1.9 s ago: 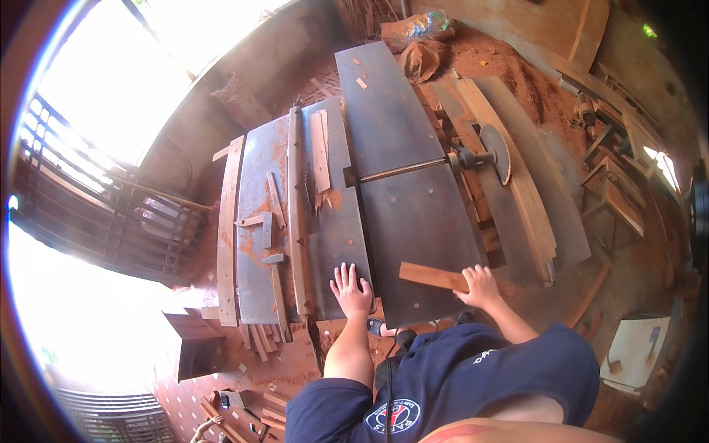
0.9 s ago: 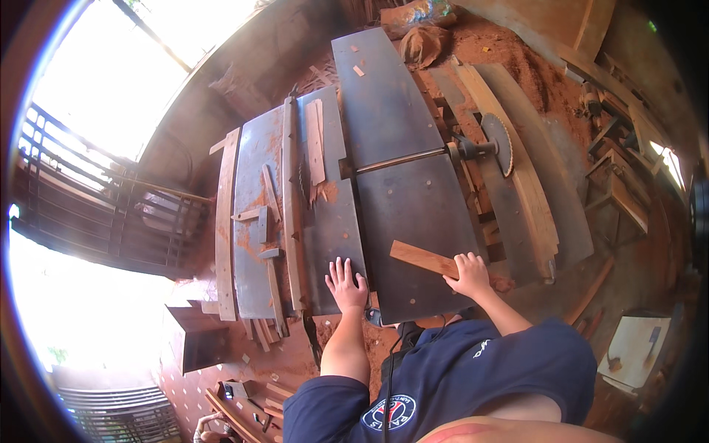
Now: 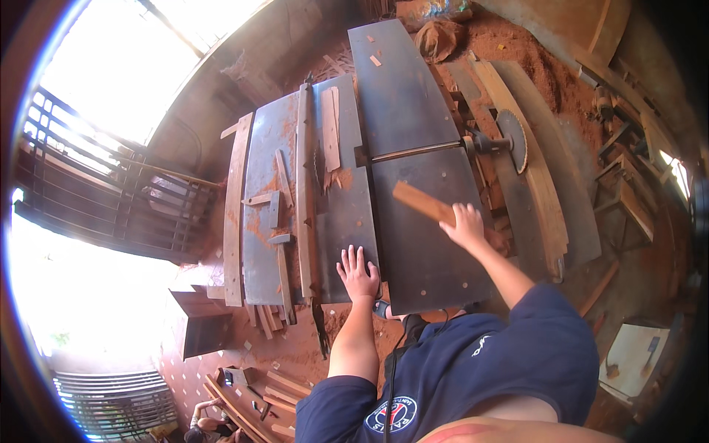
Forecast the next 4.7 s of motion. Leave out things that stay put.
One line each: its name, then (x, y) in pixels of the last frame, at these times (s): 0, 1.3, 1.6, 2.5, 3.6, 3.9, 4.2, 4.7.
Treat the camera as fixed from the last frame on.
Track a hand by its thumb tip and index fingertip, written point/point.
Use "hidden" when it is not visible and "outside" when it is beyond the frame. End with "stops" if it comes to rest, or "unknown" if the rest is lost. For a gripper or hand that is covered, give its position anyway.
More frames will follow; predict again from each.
reddish-brown wooden board: (445, 214) (444, 267) (448, 267) (454, 286) (462, 289) (436, 201) (437, 222) (454, 266)
right hand: (443, 224)/(455, 206) (445, 277)/(453, 256) (452, 275)/(454, 254) (463, 291)/(459, 271) (475, 290)/(462, 270) (437, 213)/(443, 197) (442, 234)/(446, 215) (470, 264)/(454, 248)

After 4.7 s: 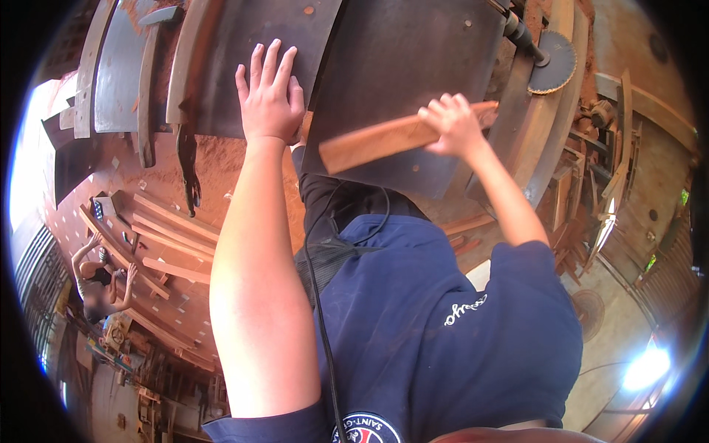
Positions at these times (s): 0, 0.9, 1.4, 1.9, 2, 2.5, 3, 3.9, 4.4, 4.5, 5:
reddish-brown wooden board: (408, 132) (405, 143) (462, 33) (405, 128) (398, 166) (466, 48) (403, 148) (427, 60) (425, 26) (422, 18) (418, 90)
right hand: (427, 140)/(423, 111) (411, 156)/(426, 131) (444, 35)/(472, 34) (407, 146)/(430, 128) (406, 179)/(422, 154) (446, 51)/(475, 56) (410, 162)/(429, 139) (415, 67)/(445, 66) (410, 28)/(440, 37) (406, 19)/(436, 27) (409, 112)/(435, 107)

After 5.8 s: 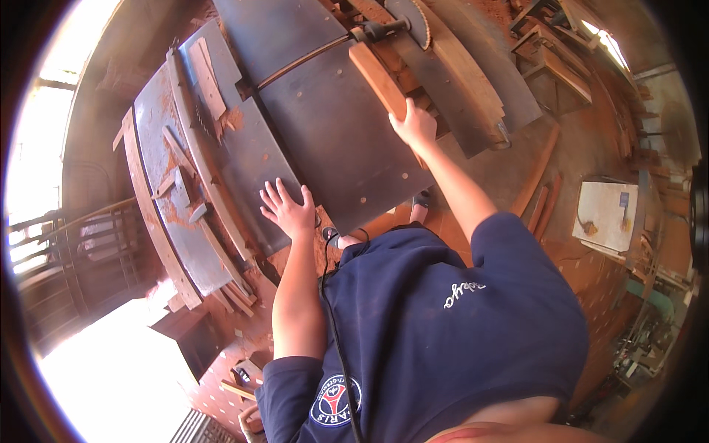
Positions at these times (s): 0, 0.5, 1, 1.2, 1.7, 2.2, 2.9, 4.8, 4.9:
reddish-brown wooden board: (394, 103) (409, 137) (405, 117) (394, 91) (399, 115) (403, 132) (382, 100) (360, 99) (358, 98)
right hand: (391, 116)/(408, 103) (406, 150)/(422, 135) (404, 134)/(422, 120) (391, 106)/(408, 97) (395, 131)/(411, 123) (406, 156)/(423, 148) (379, 111)/(397, 101) (357, 112)/(373, 106) (356, 111)/(372, 104)

